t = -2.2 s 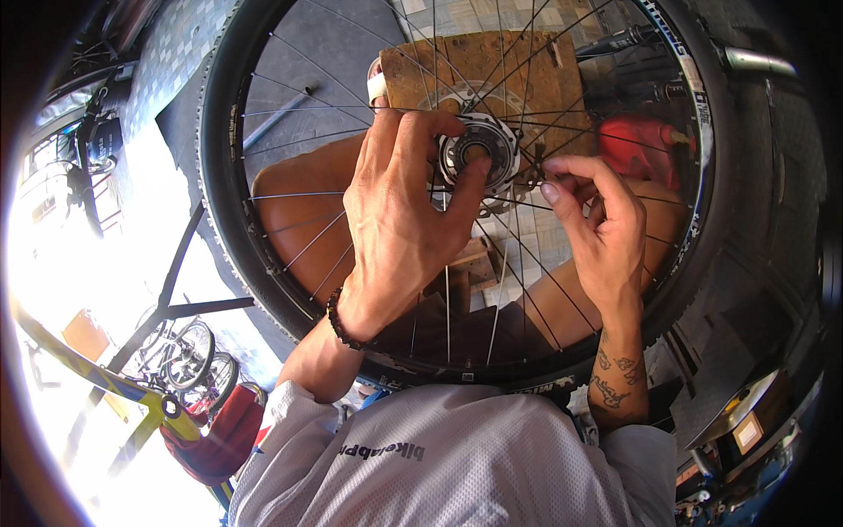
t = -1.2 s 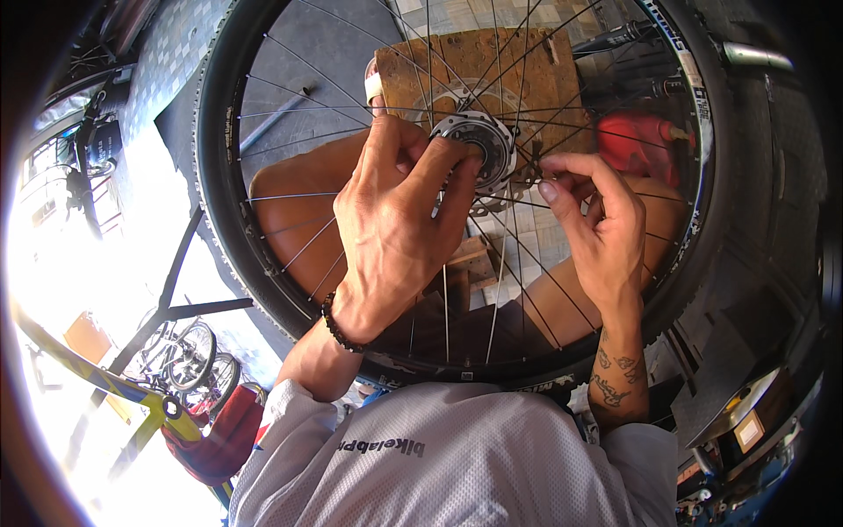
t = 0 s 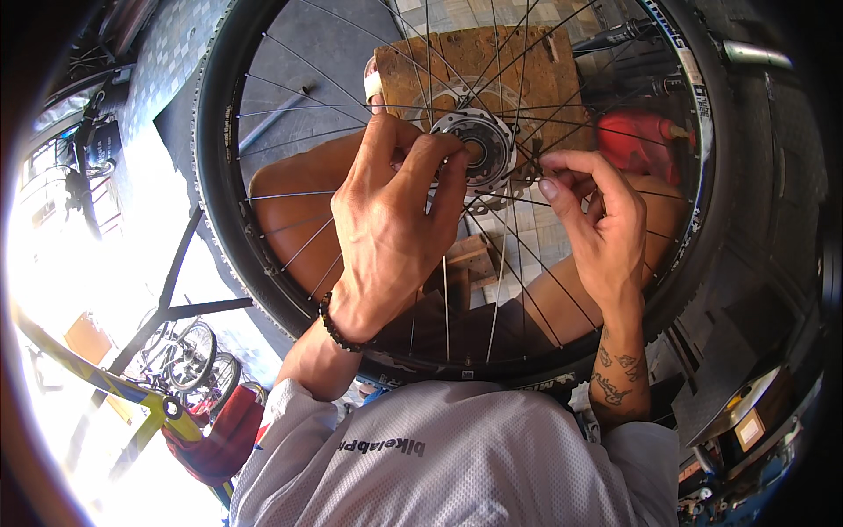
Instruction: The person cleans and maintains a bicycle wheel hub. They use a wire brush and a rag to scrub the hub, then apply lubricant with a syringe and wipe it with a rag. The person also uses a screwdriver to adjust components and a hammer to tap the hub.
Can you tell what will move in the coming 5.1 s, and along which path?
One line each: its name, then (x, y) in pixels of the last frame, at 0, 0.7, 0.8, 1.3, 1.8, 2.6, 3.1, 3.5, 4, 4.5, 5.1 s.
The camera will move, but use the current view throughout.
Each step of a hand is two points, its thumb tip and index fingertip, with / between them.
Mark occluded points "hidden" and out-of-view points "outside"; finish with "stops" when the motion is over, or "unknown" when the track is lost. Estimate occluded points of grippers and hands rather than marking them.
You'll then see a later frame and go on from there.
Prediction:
left hand: (453, 159)/(455, 146) (464, 158)/(459, 136) (464, 156)/(459, 134) (449, 154)/(457, 135) (445, 148)/(455, 131) (342, 100)/(323, 79) (363, 105)/(348, 89) (367, 107)/(351, 93) (373, 103)/(355, 88) stops
right hand: (544, 185)/(549, 166) (544, 181)/(546, 161) (545, 181)/(547, 161) (544, 187)/(550, 168) (545, 188)/(550, 166) (554, 163)/(552, 157) (573, 158)/(570, 157) (571, 185)/(589, 162) (557, 192)/(589, 171) (555, 192)/(580, 163) unknown

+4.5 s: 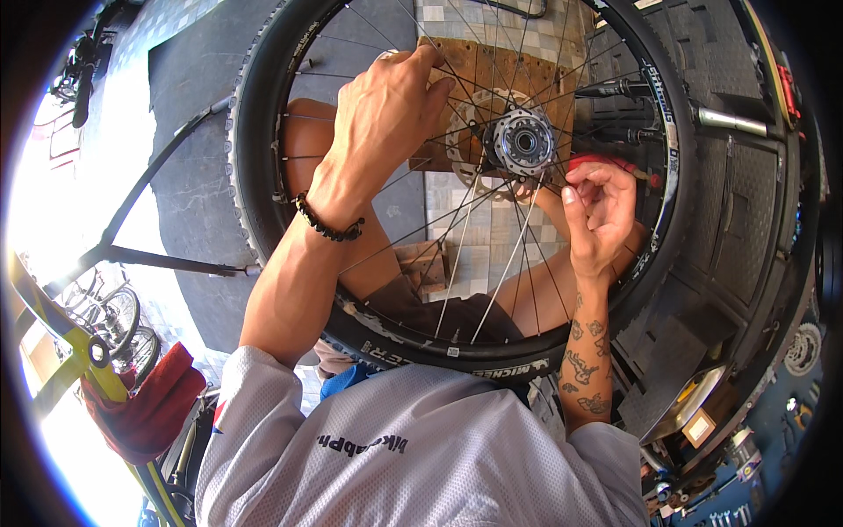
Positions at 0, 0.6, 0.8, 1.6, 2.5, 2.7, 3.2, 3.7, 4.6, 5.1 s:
bicycle wheel with black tire: (515, 142) (515, 143) (516, 143) (515, 143) (499, 132) (508, 133) (517, 143) stops
left hand: (446, 81)/(431, 64) (446, 84)/(431, 65) (445, 86)/(430, 66) (444, 81)/(433, 63) (424, 63)/(424, 55) (473, 104)/(477, 98) (457, 75)/(456, 64) (438, 55)/(431, 42) (442, 57)/(437, 41) (448, 62)/(445, 43)

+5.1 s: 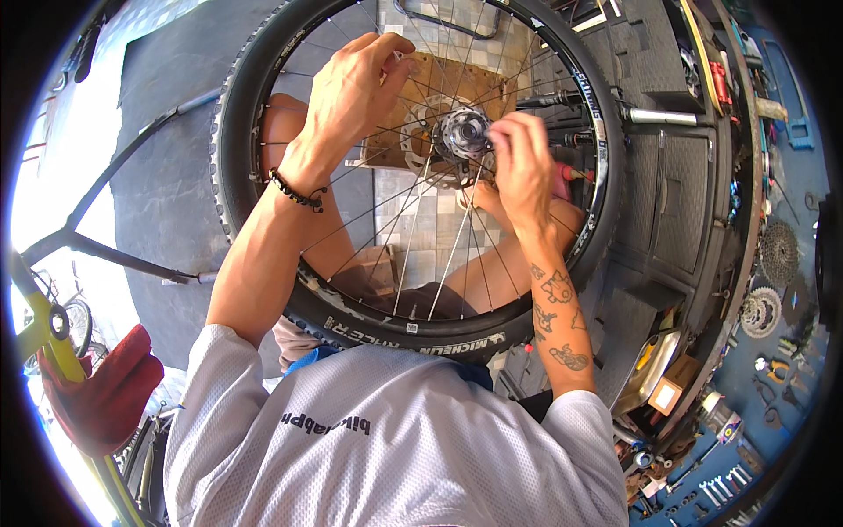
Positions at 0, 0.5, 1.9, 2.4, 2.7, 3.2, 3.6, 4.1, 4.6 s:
bicycle wheel with black tire: (460, 134) (479, 147) (407, 107) (414, 118) (408, 117) (417, 122) (476, 146) (469, 141) (504, 153)
brown rag: (683, 453) (683, 453) (683, 453) (679, 434) (676, 427) (691, 440) (741, 452) (695, 445) (743, 441)
yellow squeeze bottle: hidden hidden (689, 432) (689, 432) (689, 432) (694, 429) (750, 430) (705, 477) (754, 415)
left hand: (410, 63)/(408, 48) (466, 161)/(472, 110) (323, 41)/(312, 17) (331, 51)/(319, 23) (327, 54)/(316, 26) (327, 47)/(314, 19) (391, 65)/(395, 27) (413, 85)/(411, 47) (476, 148)/(483, 89)
right hand: (497, 130)/(502, 126) (471, 152)/(471, 150) (697, 395)/(690, 402) (679, 393)/(677, 397) (678, 392)/(681, 388) (692, 408)/(697, 407) (749, 427)/(764, 423) (709, 468)/(718, 472) (759, 435)/(771, 446)

